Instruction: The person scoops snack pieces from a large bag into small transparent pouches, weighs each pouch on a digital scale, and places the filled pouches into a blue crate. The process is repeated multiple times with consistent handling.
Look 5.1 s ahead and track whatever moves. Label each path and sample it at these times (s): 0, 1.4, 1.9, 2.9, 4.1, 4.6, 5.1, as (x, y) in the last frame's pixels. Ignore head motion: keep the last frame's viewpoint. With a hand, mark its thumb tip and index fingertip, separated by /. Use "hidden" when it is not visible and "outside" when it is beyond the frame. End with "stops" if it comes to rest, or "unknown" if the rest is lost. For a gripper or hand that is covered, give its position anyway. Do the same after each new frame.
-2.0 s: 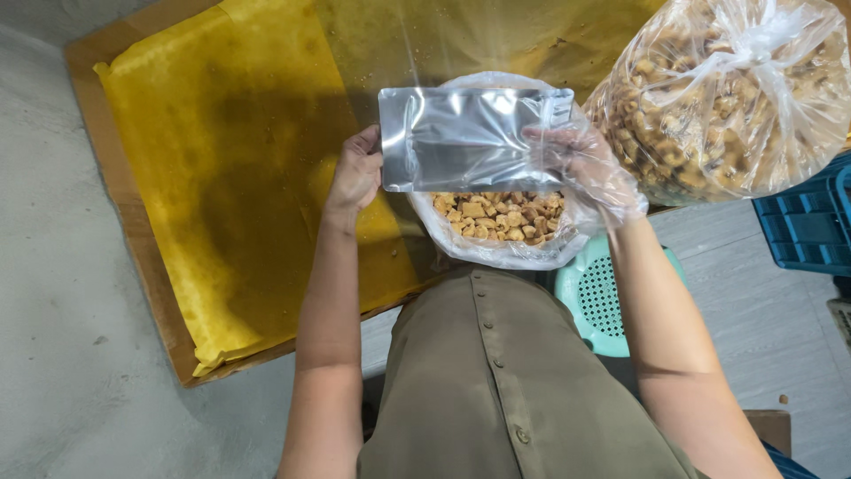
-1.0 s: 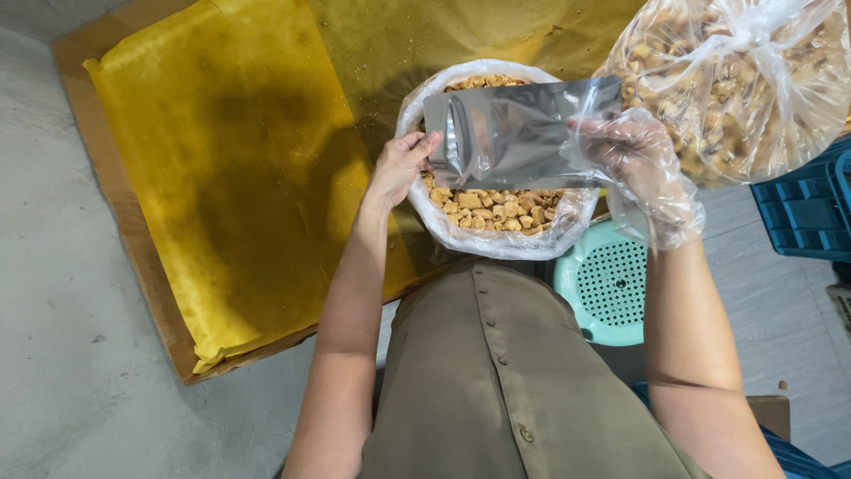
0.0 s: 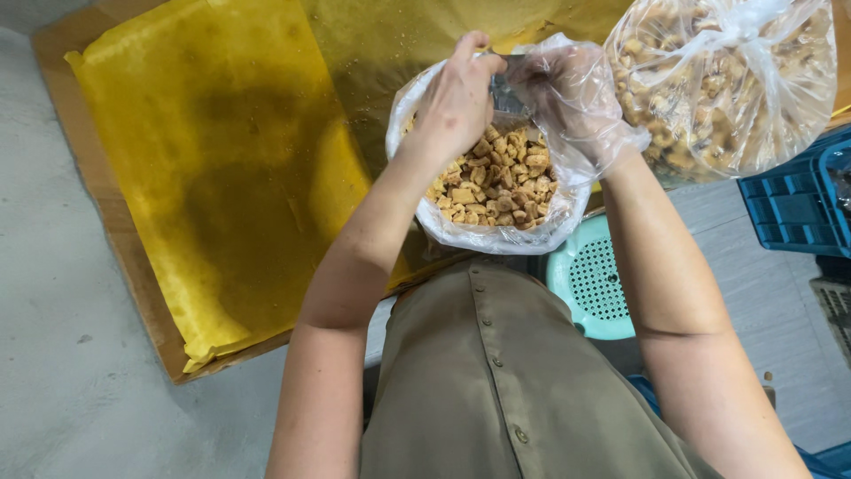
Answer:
small transparent pouch with silver back: (507, 88) (400, 93) (372, 94) (396, 95) (507, 128) (537, 104) (512, 111)
left hand: (467, 99)/(491, 72) (366, 101)/(381, 55) (334, 105)/(349, 56) (366, 104)/(387, 58) (495, 142)/(510, 91) (540, 131)/(527, 71) (497, 107)/(499, 52)
right hand: (521, 75)/(514, 75) (444, 173)/(444, 125) (417, 176)/(405, 154) (453, 186)/(458, 134) (612, 36)/(580, 31) (591, 46)/(609, 20) (610, 45)/(603, 37)

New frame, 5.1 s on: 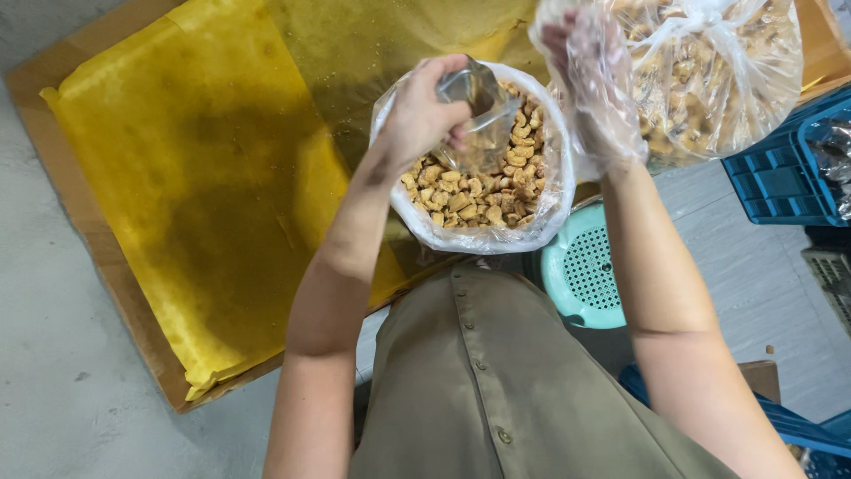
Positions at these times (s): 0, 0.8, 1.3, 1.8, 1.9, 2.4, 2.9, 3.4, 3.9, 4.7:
small transparent pouch with silver back: (479, 117) (412, 101) (427, 102) (416, 102) (425, 109) (498, 118) (498, 126) (443, 113) (436, 115) (443, 125)
left hand: (463, 114)/(461, 62) (387, 111)/(386, 44) (400, 113)/(401, 48) (396, 127)/(401, 58) (412, 135)/(416, 68) (498, 141)/(485, 76) (487, 124)/(487, 71) (421, 127)/(435, 79) (411, 122)/(422, 75) (415, 148)/(437, 82)
right hand: (565, 48)/(559, 40) (455, 140)/(451, 113) (451, 187)/(457, 155) (463, 169)/(463, 153) (477, 140)/(477, 136) (586, 33)/(558, 21) (591, 21)/(551, 10) (498, 226)/(477, 181) (492, 214)/(456, 183) (503, 156)/(499, 131)

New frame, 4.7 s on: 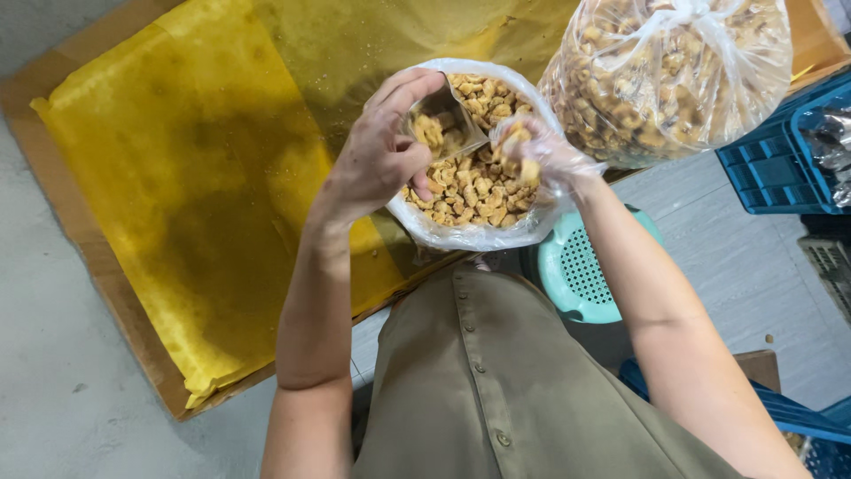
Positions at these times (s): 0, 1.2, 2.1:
small transparent pouch with silver back: (444, 124) (453, 128) (424, 141)
left hand: (416, 147)/(437, 80) (431, 140)/(452, 95) (404, 159)/(423, 109)
right hand: (503, 155)/(499, 130) (563, 73)/(551, 63) (476, 157)/(470, 149)

